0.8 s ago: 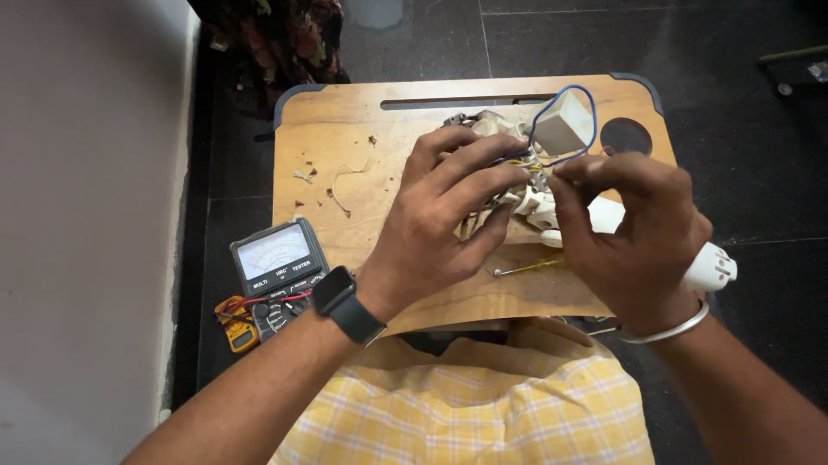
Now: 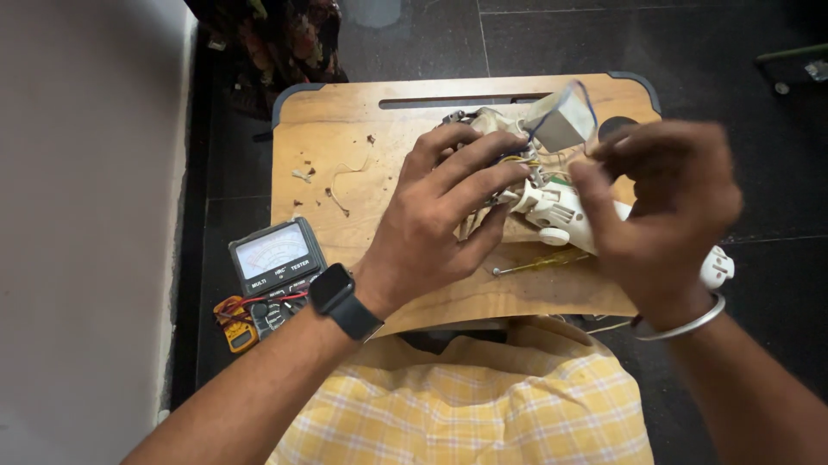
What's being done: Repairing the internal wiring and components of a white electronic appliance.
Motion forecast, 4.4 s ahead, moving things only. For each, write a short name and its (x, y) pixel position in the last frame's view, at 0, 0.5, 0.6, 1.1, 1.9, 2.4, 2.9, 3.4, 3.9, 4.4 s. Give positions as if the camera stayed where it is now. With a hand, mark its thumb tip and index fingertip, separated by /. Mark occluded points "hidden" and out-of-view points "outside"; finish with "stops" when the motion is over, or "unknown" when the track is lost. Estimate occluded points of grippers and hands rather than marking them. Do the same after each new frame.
blue wire: (591, 108) (602, 105) (609, 100) (599, 104) (594, 104) (593, 103) (600, 103) (603, 105) stops
yellow tester screwdriver: (543, 264) (543, 264) (543, 264) (543, 264) (543, 264) (543, 264) (543, 264) (543, 264) (543, 264) (526, 261)
right hand: (579, 158)/(626, 135) (589, 139)/(611, 127) (611, 129)/(629, 115) (614, 141)/(622, 134) (562, 168)/(568, 160) (566, 166)/(568, 159) (561, 165)/(567, 157) (667, 126)/(659, 126) (566, 268)/(560, 265) (534, 285)/(539, 281)

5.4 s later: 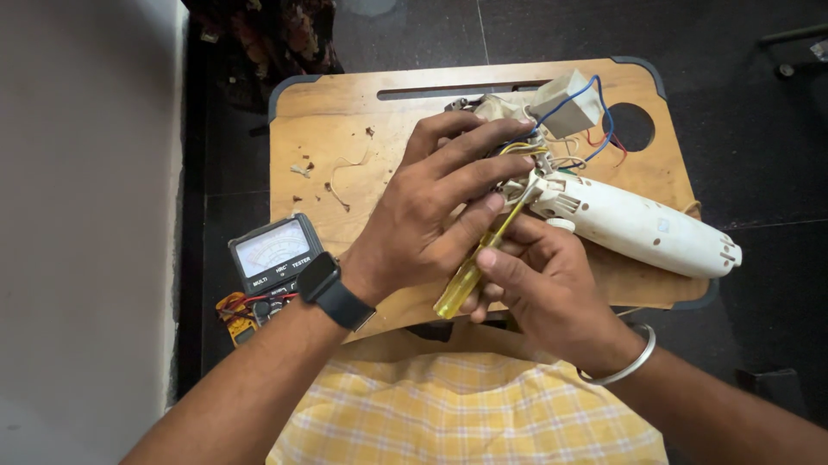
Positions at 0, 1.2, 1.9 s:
yellow tester screwdriver: (486, 251) (492, 243) (498, 225)
left hand: (497, 201)/(526, 167) (492, 201)/(527, 162) (493, 281)/(518, 162)
right hand: (491, 254)/(468, 236) (501, 240)/(480, 231) (523, 219)/(483, 202)

